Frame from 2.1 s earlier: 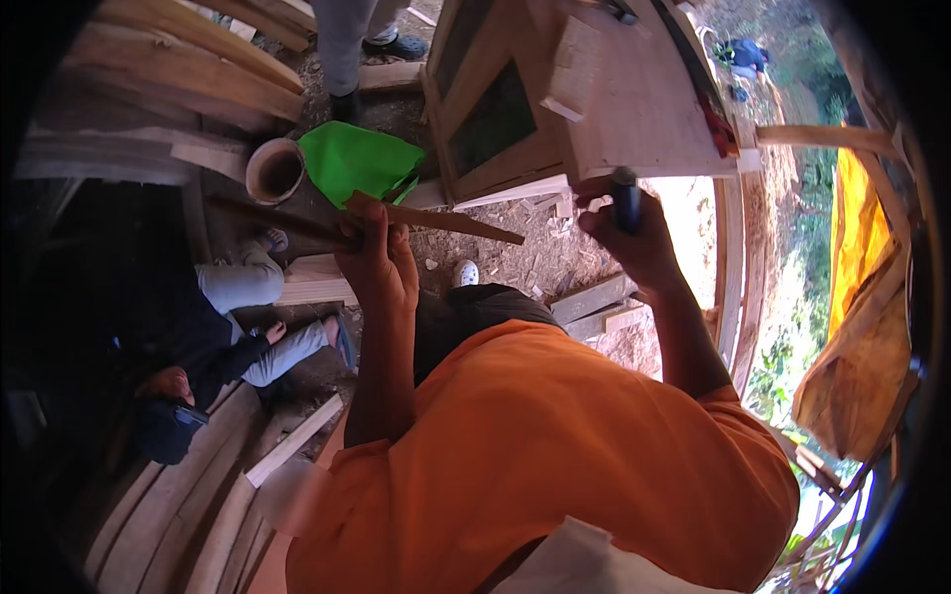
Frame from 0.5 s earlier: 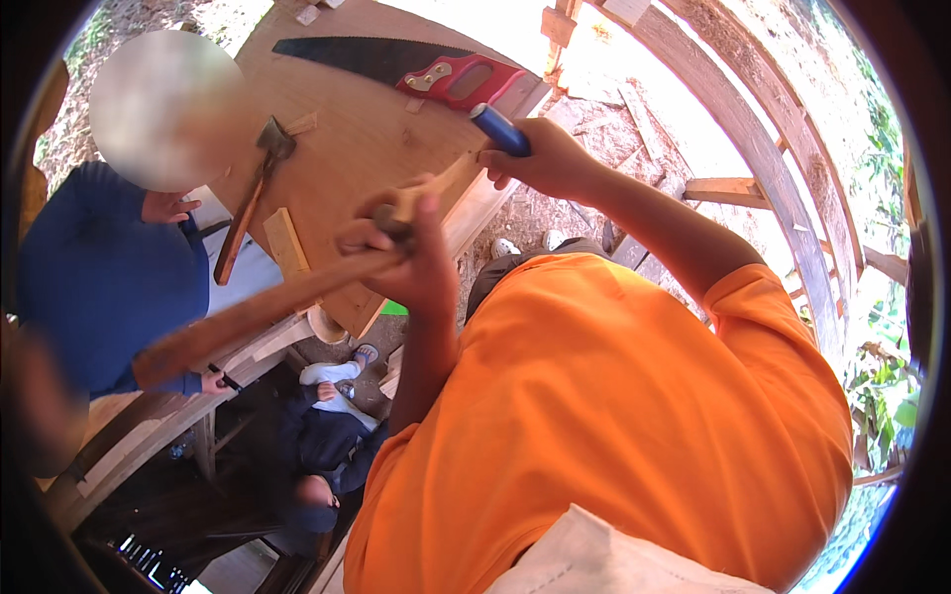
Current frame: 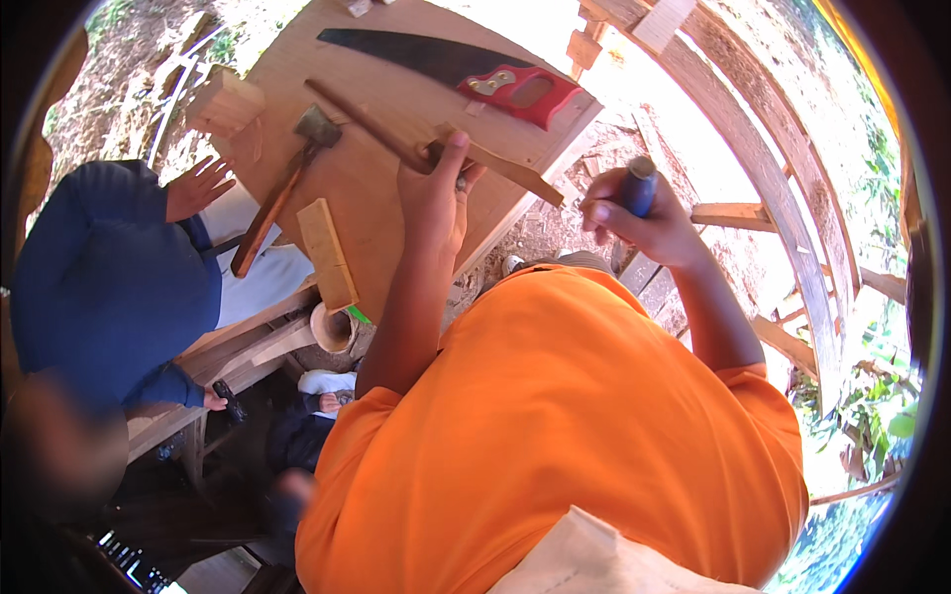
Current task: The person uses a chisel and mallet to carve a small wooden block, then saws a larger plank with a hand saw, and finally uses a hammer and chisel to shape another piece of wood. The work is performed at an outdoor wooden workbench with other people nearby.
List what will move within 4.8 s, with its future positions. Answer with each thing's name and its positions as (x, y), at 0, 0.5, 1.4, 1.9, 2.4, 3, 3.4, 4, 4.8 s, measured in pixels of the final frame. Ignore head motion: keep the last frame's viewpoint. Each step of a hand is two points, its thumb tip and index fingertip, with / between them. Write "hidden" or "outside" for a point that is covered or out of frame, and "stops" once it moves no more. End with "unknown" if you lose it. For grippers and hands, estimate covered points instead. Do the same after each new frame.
ball-peen hammer with wooden handle: (389, 140) (360, 147) (365, 197) (370, 188) (387, 186) (470, 194) (560, 191) (562, 177) (485, 201)
blue-handled chisel: (636, 193) (586, 169) (553, 181) (537, 190) (515, 174) (469, 105) (676, 124) (649, 158) (592, 189)
thin flat wood strip: (505, 168) (460, 169) stops
left hand: (460, 134)/(446, 140) (395, 153)/(409, 149) (436, 191)/(398, 191) (467, 188)/(418, 192) (455, 179)/(431, 184) (539, 235)/(504, 208) (511, 215)/(501, 205) (492, 208)/(483, 202) (320, 224)/(374, 222)
right hand: (593, 210)/(588, 202) (547, 185)/(546, 185) (504, 214)/(512, 196) (498, 214)/(502, 199) (488, 197)/(493, 179) (446, 149)/(469, 160) (589, 108)/(585, 92) (563, 150)/(564, 127) (519, 187)/(513, 144)

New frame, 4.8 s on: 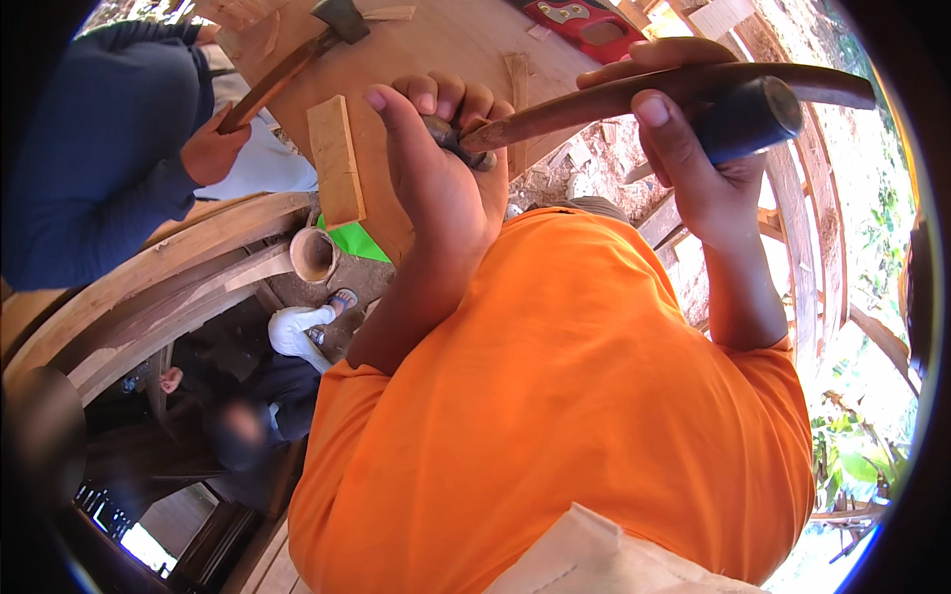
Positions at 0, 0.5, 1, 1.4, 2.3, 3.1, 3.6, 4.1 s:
ball-peen hammer with wooden handle: (602, 102) (633, 56) (653, 3) (626, 3) (423, 335) (433, 461) (442, 493) (375, 511)
blue-handled chisel: (731, 128) (763, 71) (728, 13) (688, 5) (465, 29) hidden hidden hidden
left hand: (360, 92)/(430, 105) (387, 44)/(460, 69) (464, 4)/(511, 14) (578, 57)/(536, 40) (469, 376)/(467, 361) (453, 476)/(441, 478) (442, 528)/(433, 516) (386, 547)/(382, 530)
right hand: (651, 98)/(647, 53) (677, 54)/(674, 6) (676, 0)/outside (632, 17)/outside (460, 39)/(432, 20) (383, 464)/(354, 456) (437, 472)/(435, 470) (365, 494)/(367, 490)

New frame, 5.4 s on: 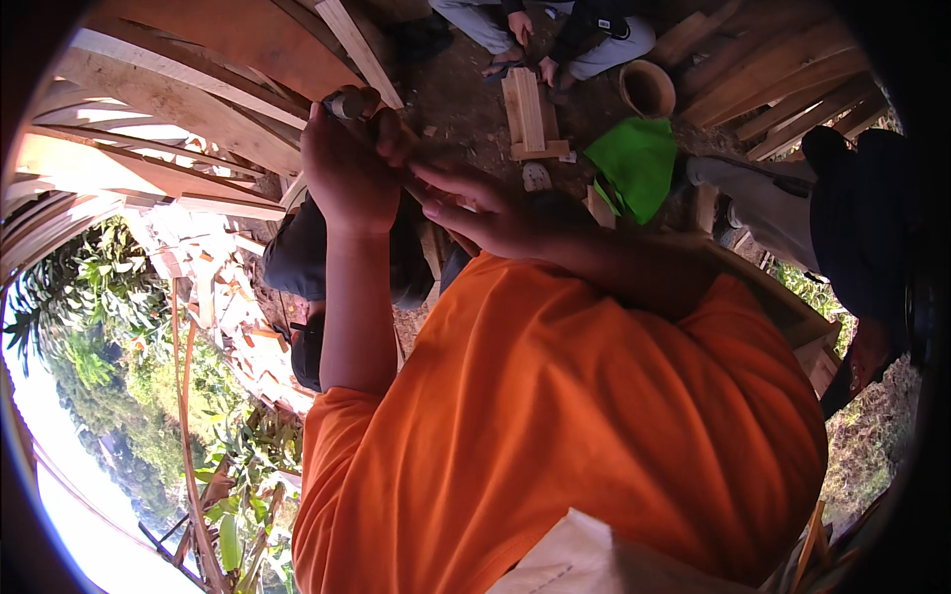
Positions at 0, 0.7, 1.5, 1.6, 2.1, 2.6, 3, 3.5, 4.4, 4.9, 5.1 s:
ball-peen hammer with wooden handle: (401, 166) (437, 189) (441, 154) (446, 143) (458, 140) (478, 124) (473, 132) (472, 152) (393, 157) (391, 108) (388, 123)
hatchet with wooden handle: (513, 56) (513, 56) (513, 56) (513, 56) (513, 56) (513, 56) (513, 56) (524, 43) outside (564, 18) outside
left hand: (328, 104)/(354, 106) (412, 167)/(451, 163) (429, 116)/(464, 141) (433, 107)/(466, 132) (457, 125)/(472, 159) (473, 118)/(499, 144) (467, 121)/(490, 145) (478, 140)/(486, 155) (411, 148)/(403, 173) (406, 108)/(383, 131) (409, 119)/(385, 139)
right hand: (435, 189)/(415, 163) (380, 106)/(386, 111) (394, 76)/(399, 91) (406, 69)/(405, 84) (509, 22)/(472, 52) (471, 95)/(458, 90) (495, 77)/(477, 69) (517, 12)/(493, 4) outside outside outside

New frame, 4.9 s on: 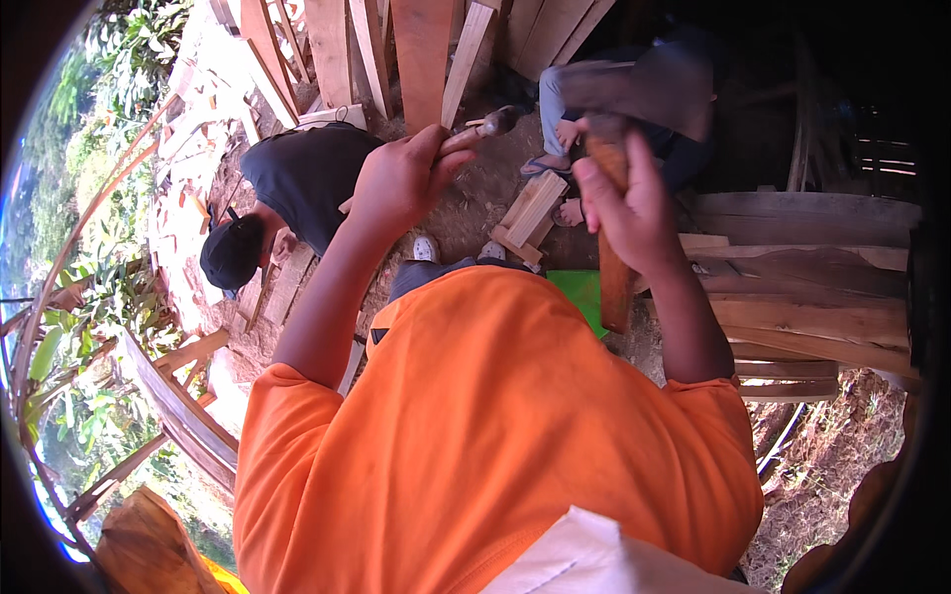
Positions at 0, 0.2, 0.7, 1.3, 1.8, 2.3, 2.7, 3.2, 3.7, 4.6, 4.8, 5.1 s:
ball-peen hammer with wooden handle: (449, 146) (437, 153) (528, 198) (587, 240) (570, 235) (539, 200) (529, 204) (512, 207) (524, 200) (544, 210) (567, 226) (561, 231)
hatchet with wooden handle: (615, 178) (662, 181) (648, 192) (663, 216) (632, 207) (666, 234) (627, 239) (687, 237) (617, 238) (657, 227) (635, 216) (640, 219)
left hand: (459, 155)/(429, 155) (453, 163)/(425, 161) (542, 214)/(518, 194) (571, 250)/(588, 225) (579, 252)/(568, 218) (537, 211)/(523, 189) (538, 215)/(520, 198) (528, 213)/(505, 199) (530, 207)/(513, 193) (552, 220)/(541, 197) (574, 236)/(565, 209) (562, 249)/(550, 247)
right hand: (605, 155)/(608, 122) (640, 146)/(639, 115) (613, 193)/(632, 139) (643, 236)/(647, 176) (606, 227)/(609, 166) (675, 232)/(662, 184) (618, 242)/(609, 208) (678, 218)/(667, 182) (611, 234)/(601, 202) (635, 219)/(645, 178) (610, 234)/(624, 170) (613, 230)/(633, 167)

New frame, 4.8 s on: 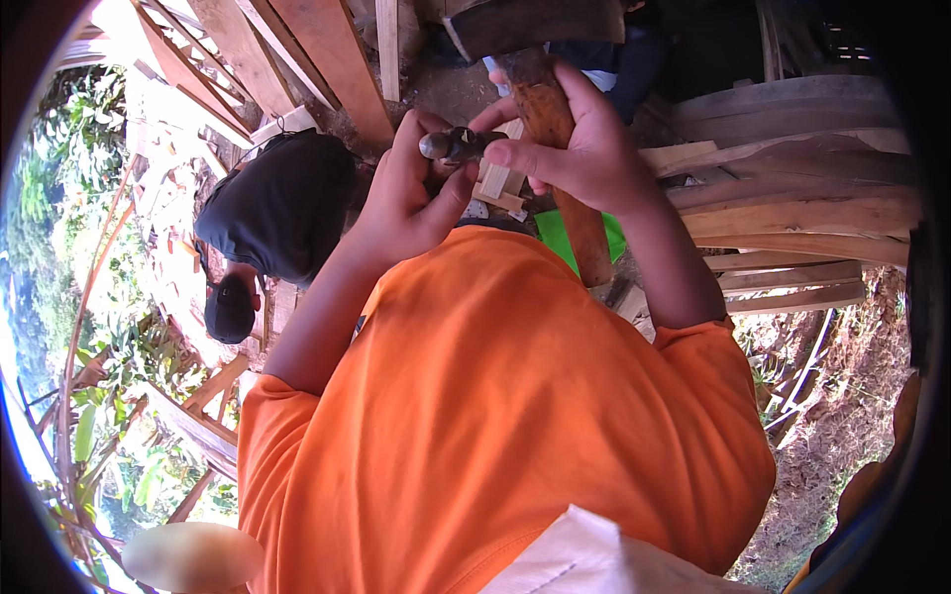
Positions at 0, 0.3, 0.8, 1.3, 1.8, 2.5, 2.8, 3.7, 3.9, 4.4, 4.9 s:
ball-peen hammer with wooden handle: (449, 160) (444, 169) (360, 140) (321, 148) (324, 142) (324, 138) (341, 142) (354, 121) (353, 130) (350, 83) (334, 91)
hatchet with wooden handle: (550, 126) (553, 127) (474, 148) (468, 147) (505, 164) (521, 160) (477, 145) (501, 131) (469, 139) (455, 132) (551, 149)
left hand: (469, 169)/(448, 142) (463, 188)/(454, 190) (372, 148)/(373, 150) (327, 158)/(327, 163) (328, 150)/(330, 147) (332, 147)/(335, 145) (351, 148)/(352, 151) (357, 137)/(358, 143) (358, 137)/(356, 138) (357, 87)/(344, 98) (341, 89)/(335, 92)
right hand: (496, 153)/(499, 75) (490, 146)/(500, 65) (443, 164)/(460, 105) (421, 132)/(439, 74) (447, 127)/(477, 62) (475, 126)/(497, 77) (438, 133)/(459, 87) (462, 92)/(480, 54) (433, 125)/(446, 92) (446, 116)/(463, 79) (522, 88)/(538, 56)

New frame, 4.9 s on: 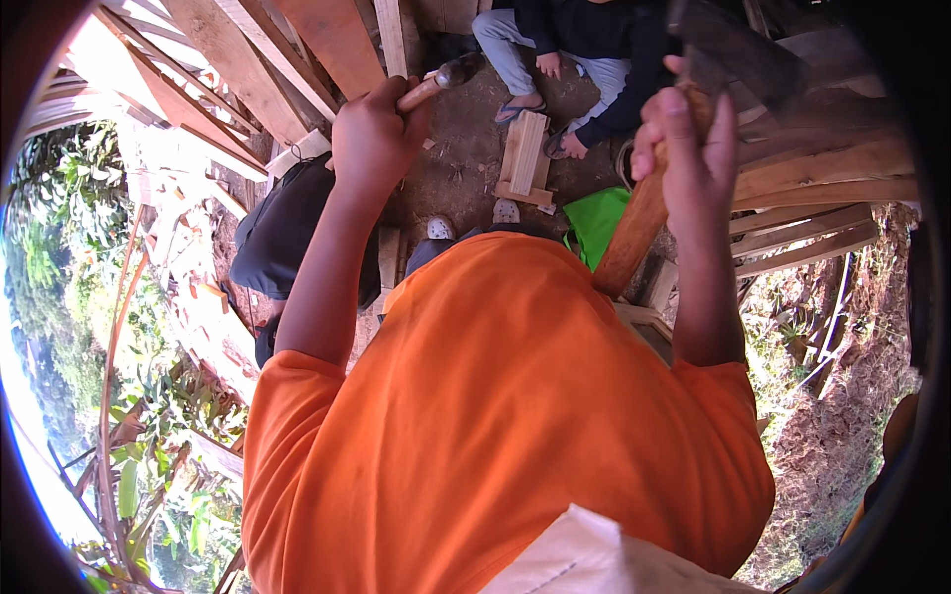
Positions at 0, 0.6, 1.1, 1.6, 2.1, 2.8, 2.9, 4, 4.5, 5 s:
ball-peen hammer with wooden handle: (416, 97) (463, 100) (505, 124) (483, 141) (452, 152) (466, 116) (479, 117) (489, 111) (547, 125) (581, 222)
hatchet with wooden handle: (672, 148) (613, 137) (690, 153) (700, 154) (736, 139) (665, 119) (628, 133) (652, 125) (707, 164) (611, 366)
left hand: (425, 94)/(415, 98) (475, 93)/(462, 91) (530, 126)/(520, 133) (511, 138)/(494, 153) (472, 146)/(458, 160) (485, 123)/(466, 139) (494, 121)/(474, 137) (508, 107)/(486, 120) (575, 134)/(551, 131) (626, 188)/(602, 218)
right hand: (650, 98)/(646, 68) (589, 121)/(584, 94) (669, 131)/(653, 102) (685, 133)/(667, 99) (696, 99)/(683, 63) (656, 91)/(644, 62) (628, 108)/(618, 78) (631, 112)/(625, 76) (686, 139)/(672, 115) (621, 337)/(626, 333)

